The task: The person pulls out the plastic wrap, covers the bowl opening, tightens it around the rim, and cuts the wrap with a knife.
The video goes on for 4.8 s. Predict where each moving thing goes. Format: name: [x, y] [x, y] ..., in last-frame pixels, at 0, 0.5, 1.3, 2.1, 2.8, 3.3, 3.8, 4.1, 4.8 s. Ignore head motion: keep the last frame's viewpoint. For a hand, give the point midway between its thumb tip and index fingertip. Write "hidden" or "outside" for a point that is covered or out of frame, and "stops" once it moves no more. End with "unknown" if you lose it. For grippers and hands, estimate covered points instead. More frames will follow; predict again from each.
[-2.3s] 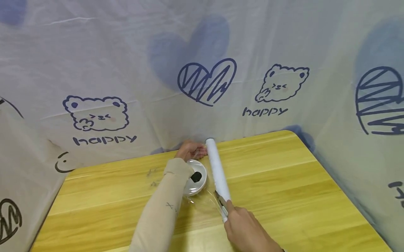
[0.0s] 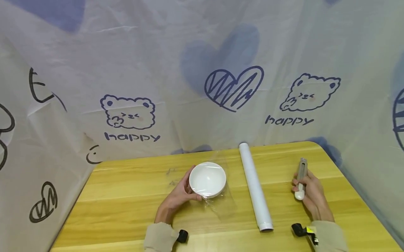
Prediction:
roll of plastic wrap: [255, 187] [255, 187] [255, 187] [255, 187] [255, 187] [255, 187] [240, 183] [241, 182] [235, 180]
right hand: [294, 168] [292, 169] [276, 170] [225, 198] [224, 201] [218, 197] [234, 194] [239, 193] [213, 199]

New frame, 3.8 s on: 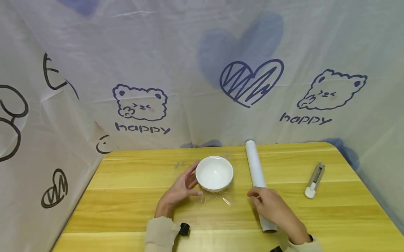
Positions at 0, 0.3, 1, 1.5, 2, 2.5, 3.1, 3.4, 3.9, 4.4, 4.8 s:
roll of plastic wrap: [259, 182] [262, 181] [261, 180] [261, 180] [261, 180] [261, 180] [261, 180] [261, 180] [283, 180] [307, 178] [307, 178]
right hand: [244, 193] [250, 192] [222, 196] [224, 191] [231, 195] [231, 200] [223, 197] [224, 198] [235, 185] [226, 180] [226, 182]

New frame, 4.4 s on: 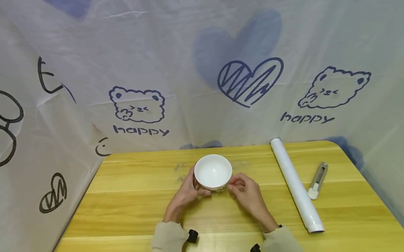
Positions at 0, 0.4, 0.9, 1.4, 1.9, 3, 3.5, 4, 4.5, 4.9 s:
right hand: [226, 182] [226, 184] [226, 183] [224, 183] [227, 180] [234, 174] [237, 174] [239, 172] [233, 177] [229, 178]

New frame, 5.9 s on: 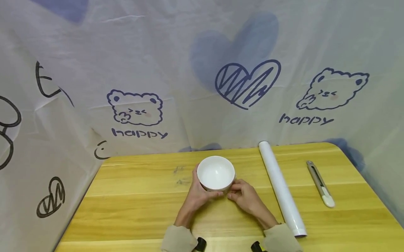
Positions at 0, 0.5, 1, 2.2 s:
right hand: [225, 189] [233, 176] [229, 181] unknown

